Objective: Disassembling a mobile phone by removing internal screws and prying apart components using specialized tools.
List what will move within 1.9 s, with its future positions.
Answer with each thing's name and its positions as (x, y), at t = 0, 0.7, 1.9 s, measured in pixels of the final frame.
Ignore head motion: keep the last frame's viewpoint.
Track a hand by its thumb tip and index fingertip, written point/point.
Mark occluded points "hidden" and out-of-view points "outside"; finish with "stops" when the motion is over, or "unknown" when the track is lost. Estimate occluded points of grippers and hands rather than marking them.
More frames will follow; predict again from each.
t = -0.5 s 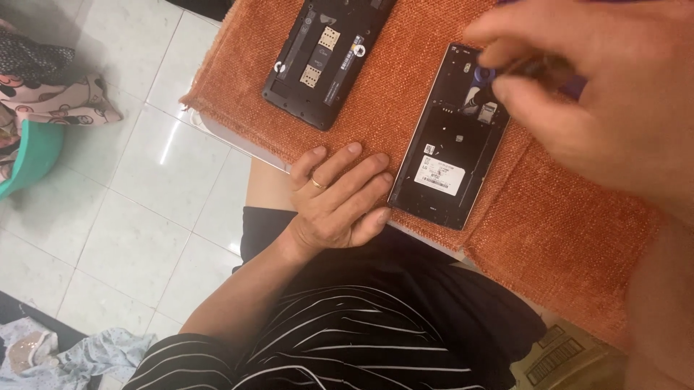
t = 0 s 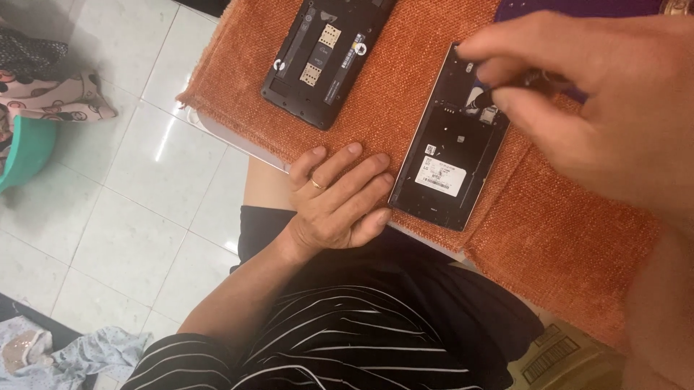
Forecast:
right hand: (500, 71)/(467, 51) (508, 58)/(470, 30) (499, 59)/(505, 70)

